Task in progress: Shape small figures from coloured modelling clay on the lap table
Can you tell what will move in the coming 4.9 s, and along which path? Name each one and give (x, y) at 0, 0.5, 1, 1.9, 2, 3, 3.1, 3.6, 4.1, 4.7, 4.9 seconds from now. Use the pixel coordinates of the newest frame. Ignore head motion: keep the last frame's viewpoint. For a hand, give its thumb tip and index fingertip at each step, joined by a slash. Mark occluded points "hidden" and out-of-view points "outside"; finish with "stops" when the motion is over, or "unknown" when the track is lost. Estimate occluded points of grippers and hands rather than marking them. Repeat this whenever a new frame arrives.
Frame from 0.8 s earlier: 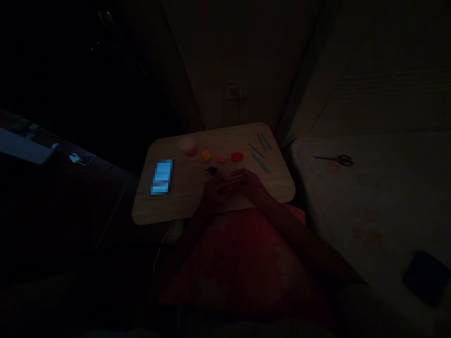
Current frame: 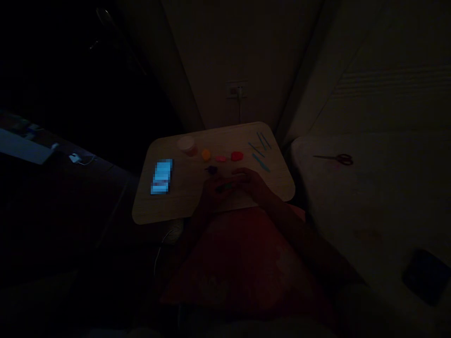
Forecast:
left hand: (235, 187)/(235, 179) (235, 187)/(237, 180) (232, 183)/(227, 176) (231, 182)/(231, 185) (230, 182)/(231, 185) (226, 179)/(225, 182) (225, 179)/(224, 182) (229, 181)/(225, 185) (226, 177)/(224, 183) (228, 181)/(227, 180) (229, 182)/(230, 176)
right hand: (232, 186)/(233, 174) (233, 186)/(234, 174) (235, 180)/(237, 173) (233, 183)/(234, 177) (233, 181)/(233, 179) (232, 180)/(232, 183) (232, 180)/(233, 185) (232, 182)/(233, 185) (233, 180)/(234, 184) (232, 180)/(235, 182) (234, 177)/(237, 180)

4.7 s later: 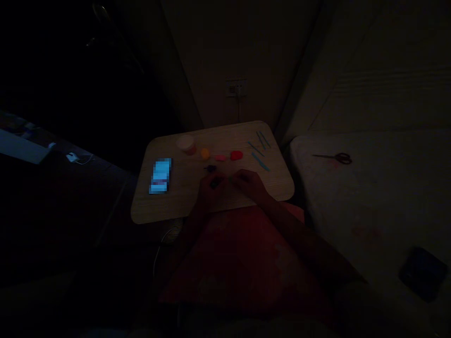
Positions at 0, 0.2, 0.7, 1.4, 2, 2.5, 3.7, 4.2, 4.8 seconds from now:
left hand: (227, 180)/(226, 180) (228, 181)/(229, 176) (229, 183)/(233, 178) (229, 183)/(231, 173) (231, 186)/(235, 173) (230, 185)/(235, 179) (232, 187)/(237, 177) (230, 187)/(235, 177) (224, 179)/(225, 178)

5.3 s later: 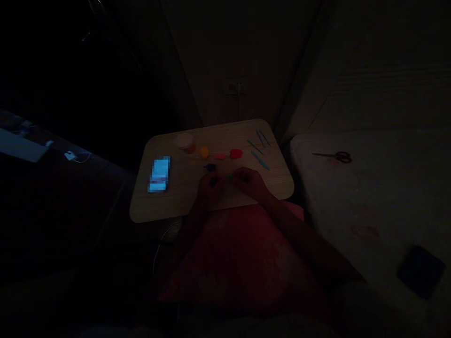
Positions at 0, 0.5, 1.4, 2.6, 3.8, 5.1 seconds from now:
right hand: (231, 181)/(233, 178) (232, 180)/(233, 179) (231, 184)/(230, 175) (232, 181)/(233, 179) (232, 189)/(221, 180) (230, 184)/(230, 186)

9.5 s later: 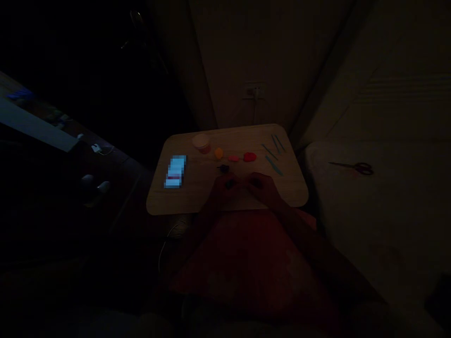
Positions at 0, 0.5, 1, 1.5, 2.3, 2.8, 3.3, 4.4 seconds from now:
left hand: (244, 184)/(239, 186) (243, 184)/(238, 185) (243, 184)/(239, 185) (239, 182)/(238, 183) (242, 185)/(238, 184) (243, 185)/(238, 185) (241, 183)/(238, 185) (236, 176)/(237, 180)

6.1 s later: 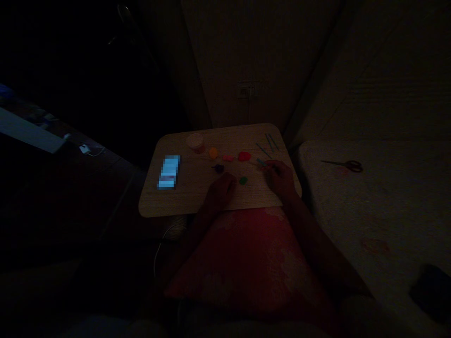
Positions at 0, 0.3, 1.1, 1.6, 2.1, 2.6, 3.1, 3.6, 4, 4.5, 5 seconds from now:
wide light-blue sculpting tool: (264, 165) (257, 169) (254, 169) (253, 169) (252, 169) (251, 169) (251, 169) (252, 169) (252, 168) (259, 167) (256, 166)
left hand: (235, 183)/(236, 184) (231, 182)/(237, 182) (231, 186)/(244, 179) stops
right hand: (267, 167)/(265, 165) (254, 169)/(260, 161) (252, 172)/(254, 162) (252, 173)/(253, 163) (252, 171)/(254, 161) (250, 170)/(252, 160) (249, 171)/(251, 163) (251, 171)/(251, 161) (250, 171)/(250, 162) (267, 162)/(262, 159) (254, 170)/(254, 165)

